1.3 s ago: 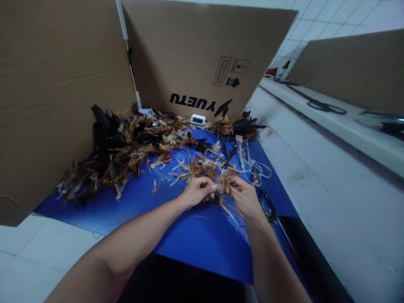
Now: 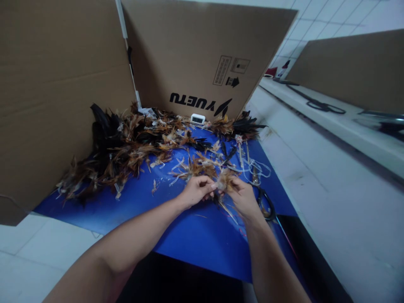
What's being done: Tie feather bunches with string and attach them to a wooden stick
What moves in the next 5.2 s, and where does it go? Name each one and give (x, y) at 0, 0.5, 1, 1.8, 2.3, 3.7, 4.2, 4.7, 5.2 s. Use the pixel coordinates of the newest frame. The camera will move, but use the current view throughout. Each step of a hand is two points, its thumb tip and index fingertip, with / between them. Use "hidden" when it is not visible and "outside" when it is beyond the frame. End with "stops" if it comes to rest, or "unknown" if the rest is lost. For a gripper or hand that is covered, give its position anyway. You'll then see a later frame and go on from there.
small brown and grey feather bunch: (223, 182) (222, 179) (221, 179) (221, 180) (217, 176) (213, 173) (213, 172) (214, 173) (219, 178)
left hand: (218, 185)/(215, 190) (218, 182)/(215, 189) (218, 183)/(215, 189) (217, 183)/(215, 189) (214, 179)/(211, 184) (209, 176)/(208, 179) (210, 175)/(208, 181) (212, 176)/(209, 182) (217, 181)/(215, 186)
right hand: (220, 186)/(221, 185) (217, 187)/(220, 184) (216, 186)/(219, 183) (218, 185)/(219, 184) (222, 183)/(223, 181) (225, 187)/(223, 187) (224, 191)/(229, 195) (226, 187)/(228, 192) (220, 189)/(222, 193)

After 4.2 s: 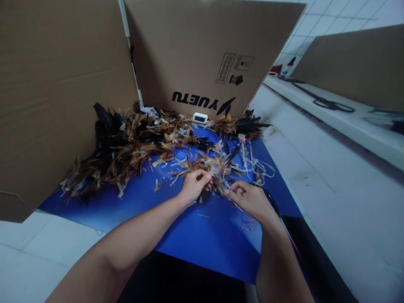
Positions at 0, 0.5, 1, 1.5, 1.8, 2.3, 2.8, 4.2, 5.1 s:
small brown and grey feather bunch: (216, 172) (217, 173) (222, 177) (225, 180) (225, 179) (224, 179) (224, 180) (224, 180) (222, 177)
left hand: (213, 175)/(211, 180) (214, 175)/(212, 182) (220, 180)/(218, 185) (221, 184)/(218, 188) (220, 183)/(218, 188) (220, 183)/(217, 188) (220, 184)/(217, 189) (220, 183)/(217, 189) (219, 180)/(216, 187)
right hand: (227, 191)/(232, 195) (229, 187)/(231, 192) (223, 189)/(225, 193) (220, 189)/(223, 194) (220, 190)/(222, 194) stops

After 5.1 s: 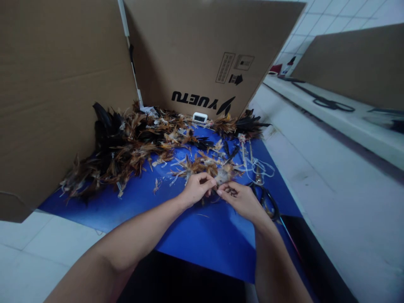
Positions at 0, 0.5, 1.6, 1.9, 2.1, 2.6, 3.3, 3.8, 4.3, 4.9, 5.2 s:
right hand: (219, 191)/(219, 193) (220, 190)/(220, 191) (220, 190)/(220, 191) (221, 188)/(223, 192) (220, 188)/(222, 191) (220, 189)/(226, 195) (219, 190)/(227, 196) (219, 191)/(227, 200) (218, 190)/(228, 199) (218, 190)/(228, 199) (218, 190)/(224, 196)

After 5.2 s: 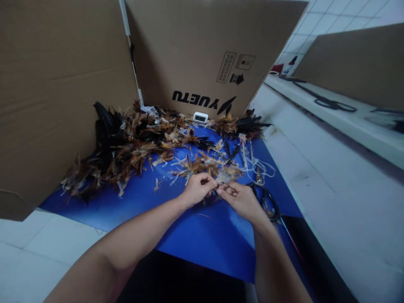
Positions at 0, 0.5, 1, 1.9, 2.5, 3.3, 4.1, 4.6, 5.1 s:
small brown and grey feather bunch: (223, 178) (220, 178) (219, 182) (226, 181) (220, 184) (222, 190) (229, 193) (229, 185) (228, 182)
left hand: (218, 182)/(215, 187) (214, 181)/(212, 186) (214, 188)/(215, 191) (217, 182)/(215, 187) (213, 185)/(214, 190) (221, 194)/(219, 198) (223, 193)/(221, 196) (220, 186)/(217, 190) (219, 184)/(217, 189)
right hand: (219, 190)/(225, 196) (220, 191)/(220, 194) (223, 187)/(220, 189) (222, 190)/(221, 192) (221, 192)/(218, 195) (223, 189)/(222, 191) (225, 192)/(227, 192) (225, 189)/(223, 194) (222, 186)/(221, 187)

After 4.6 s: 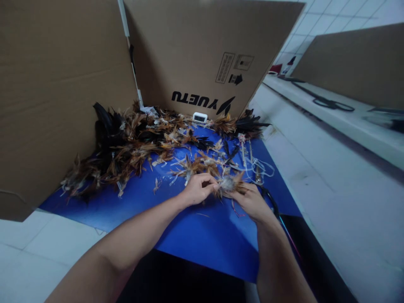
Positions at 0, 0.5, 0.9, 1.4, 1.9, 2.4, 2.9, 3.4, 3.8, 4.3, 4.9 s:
right hand: (224, 188)/(223, 194) (221, 185)/(220, 186) (223, 186)/(221, 185) (220, 188)/(218, 188) (219, 190)/(217, 189) (220, 189)/(218, 189) (220, 188)/(218, 187) (221, 189)/(219, 188) (220, 189)/(218, 187) (220, 190)/(218, 188) (220, 190)/(220, 192)

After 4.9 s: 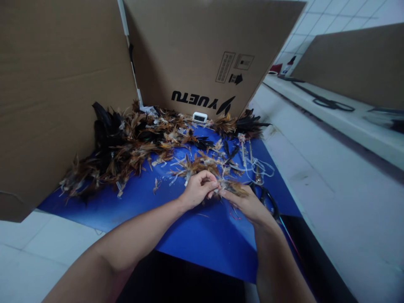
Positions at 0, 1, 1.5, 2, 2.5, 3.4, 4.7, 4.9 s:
left hand: (219, 182)/(215, 183) (218, 181)/(214, 182) (219, 183)/(215, 183) (221, 186)/(216, 185) (221, 188)/(217, 187) (220, 192)/(219, 194) stops

